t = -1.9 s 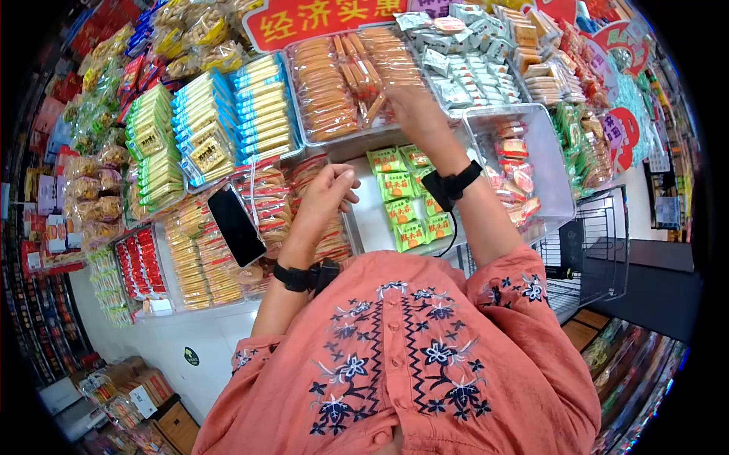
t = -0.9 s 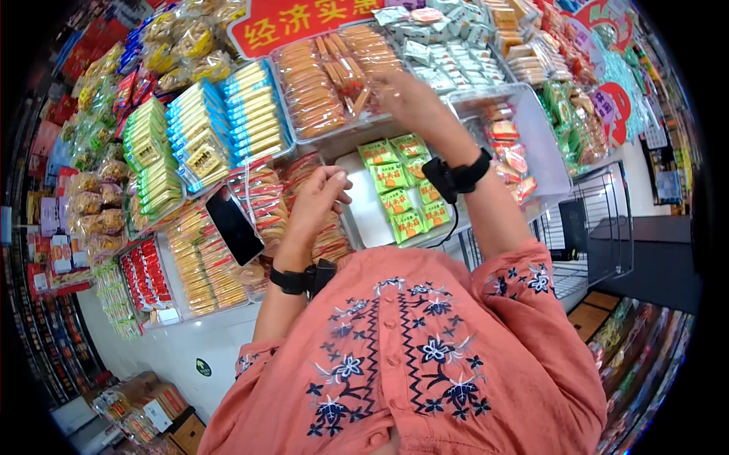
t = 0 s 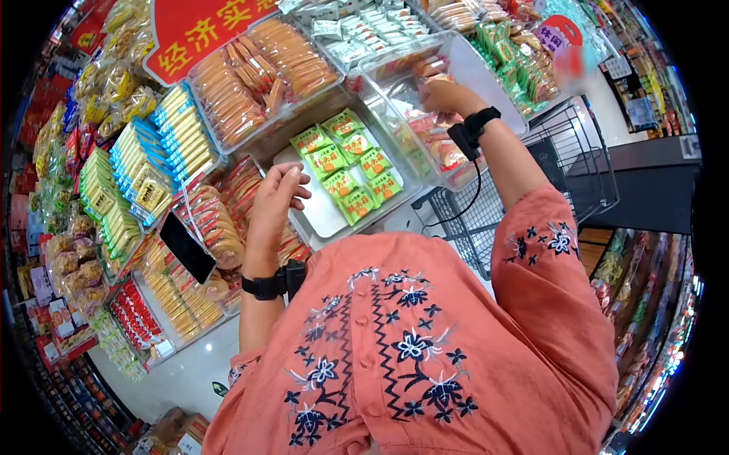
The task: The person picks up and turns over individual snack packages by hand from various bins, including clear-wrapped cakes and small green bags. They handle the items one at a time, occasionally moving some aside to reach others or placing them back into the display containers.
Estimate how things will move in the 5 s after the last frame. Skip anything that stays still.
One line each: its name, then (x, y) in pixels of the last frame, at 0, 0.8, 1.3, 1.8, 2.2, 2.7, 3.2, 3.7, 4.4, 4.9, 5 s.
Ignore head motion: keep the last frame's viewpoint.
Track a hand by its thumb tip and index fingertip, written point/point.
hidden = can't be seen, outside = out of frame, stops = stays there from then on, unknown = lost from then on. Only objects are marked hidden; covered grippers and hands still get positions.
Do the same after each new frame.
clear-wrapped cake with red stripe: hidden (436, 87) (431, 68) (279, 98) (269, 88) (264, 85) (260, 79) (260, 77) (268, 80) stops
left hand: (295, 170)/(303, 167) (293, 177)/(302, 175) (281, 173)/(290, 170) (256, 135)/(254, 124) (262, 119)/(245, 105) (266, 102)/(247, 94) (251, 90)/(243, 88) (253, 86)/(245, 87) (261, 83)/(255, 82) stops
right hand: (428, 108)/(424, 106) (435, 110)/(438, 114) (456, 57)/(457, 57) (302, 71)/(300, 67) (289, 64)/(287, 62) (272, 62)/(271, 59) (277, 71)/(272, 67) (279, 85)/(273, 80) stops

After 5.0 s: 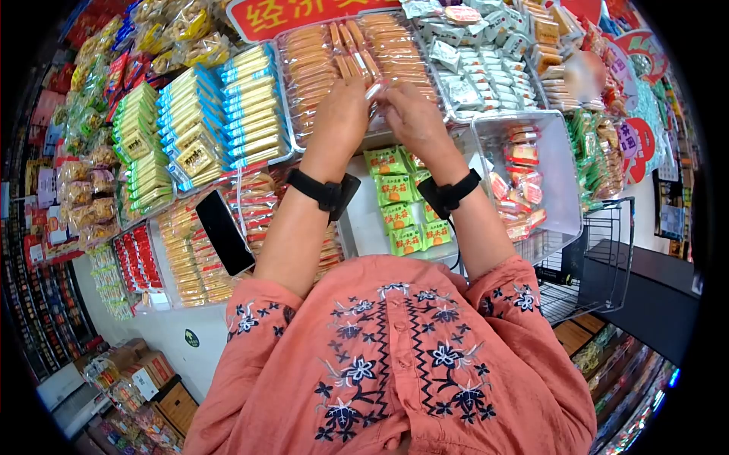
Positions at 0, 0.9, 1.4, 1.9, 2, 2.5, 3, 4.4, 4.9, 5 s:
clear-wrapped cake with red stripe: hidden hidden hidden hidden hidden hidden hidden hidden (531, 201) (546, 208)
left hand: (368, 100)/(362, 91) (363, 109)/(359, 101) (361, 122)/(360, 113) (362, 128)/(360, 116) (354, 136)/(353, 123) (364, 221)/(359, 206) (384, 239)/(379, 223) stops
right hand: (393, 107)/(384, 96) (390, 105)/(378, 88) (391, 116)/(376, 102) (393, 117)/(379, 104) (402, 122)/(389, 106) (414, 198)/(409, 185) (452, 227)/(444, 212) (500, 216)/(495, 202) (535, 200)/(531, 194) (560, 201)/(558, 193)

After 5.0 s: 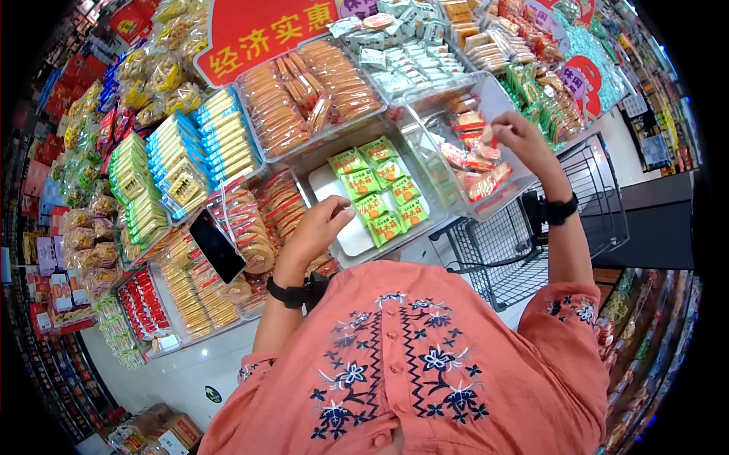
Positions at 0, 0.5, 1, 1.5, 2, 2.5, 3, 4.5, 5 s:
clear-wrapped cake with red stripe: (489, 141) (364, 163) (312, 160) (309, 153) (289, 159) (301, 154) stops
left hand: (354, 214)/(348, 204) (334, 157)/(348, 156) (291, 167)/(299, 159) (293, 166)/(300, 158) (278, 159)/(285, 149) (279, 161)/(286, 156) (278, 163)/(283, 161) (269, 164)/(277, 166) (269, 164)/(277, 165)
right hand: (497, 129)/(494, 125) (386, 166)/(371, 148) (342, 160)/(334, 142) (339, 158)/(334, 153) (322, 147)/(320, 145) (319, 132)/(319, 135) (323, 131)/(322, 134) (320, 134)/(320, 140) (320, 135)/(319, 141)

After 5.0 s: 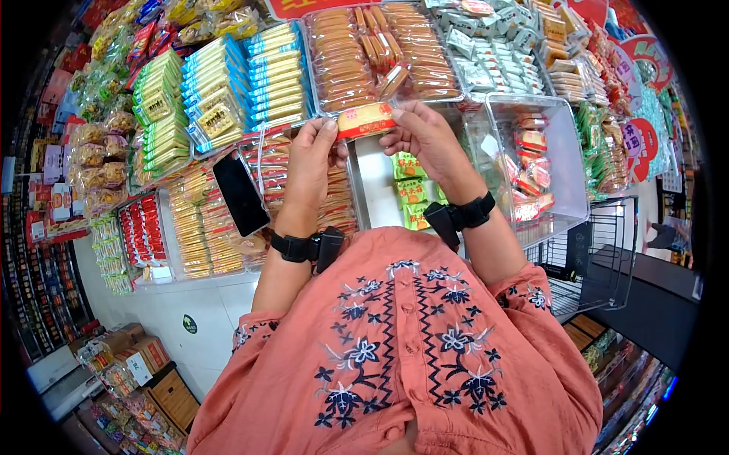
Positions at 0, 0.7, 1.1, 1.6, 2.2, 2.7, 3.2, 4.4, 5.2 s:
clear-wrapped cake with red stripe: (366, 119) (364, 121) (363, 121) (361, 120) (360, 120) (360, 120) (359, 119) (359, 119) (353, 16)
right hand: (399, 109)/(394, 114) (398, 111)/(393, 115) (397, 111)/(392, 116) (395, 113)/(390, 112) (395, 112)/(390, 113) (395, 112)/(389, 113) (394, 113)/(388, 113) (392, 116)/(387, 110) (386, 19)/(388, 19)

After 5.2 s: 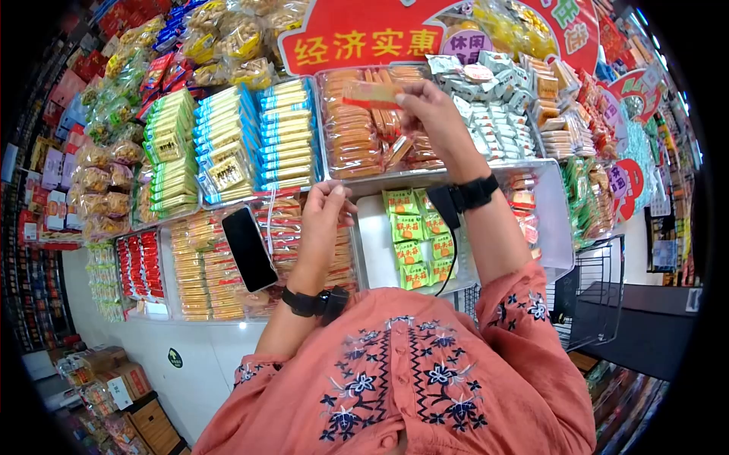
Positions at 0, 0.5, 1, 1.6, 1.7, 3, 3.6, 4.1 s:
clear-wrapped cake with red stripe: (372, 94) (347, 66) (344, 69) (342, 59) stops
left hand: (338, 188)/(342, 186) (339, 189)/(343, 185) (340, 189)/(343, 186) (337, 190)/(341, 188) (337, 189)/(341, 187) (346, 196)/(349, 194) (380, 217)/(382, 215) (389, 221)/(391, 219)
right hand: (400, 97)/(401, 95) (367, 64)/(370, 61) (360, 64)/(361, 63) (357, 57)/(358, 55) (358, 57)/(358, 55) (377, 46)/(372, 42) (549, 196)/(544, 189) (517, 221)/(515, 216)

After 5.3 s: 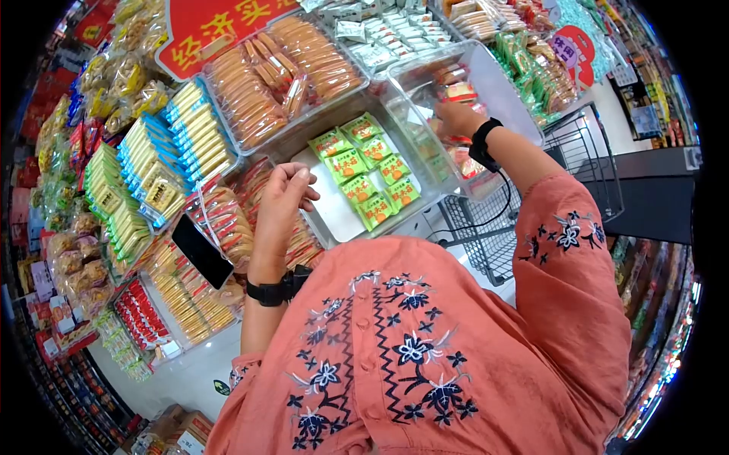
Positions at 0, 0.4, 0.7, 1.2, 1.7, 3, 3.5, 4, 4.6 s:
clear-wrapped cake with red stripe: hidden hidden (453, 90) (351, 141) (258, 159) (244, 144) (238, 154) (224, 107) (210, 46)
left hand: (303, 170)/(309, 169) (303, 173)/(308, 172) (303, 174)/(308, 174) (278, 141)/(316, 147) (230, 165)/(243, 160) (218, 160)/(233, 153) (229, 159)/(230, 147) (202, 163)/(182, 153) (228, 162)/(217, 153)
right hand: (443, 133)/(443, 117) (445, 123)/(440, 111) (465, 95)/(460, 82) (374, 143)/(351, 120) (281, 132)/(280, 132) (266, 127)/(271, 125) (254, 129)/(251, 107) (241, 89)/(241, 84) (223, 34)/(226, 30)

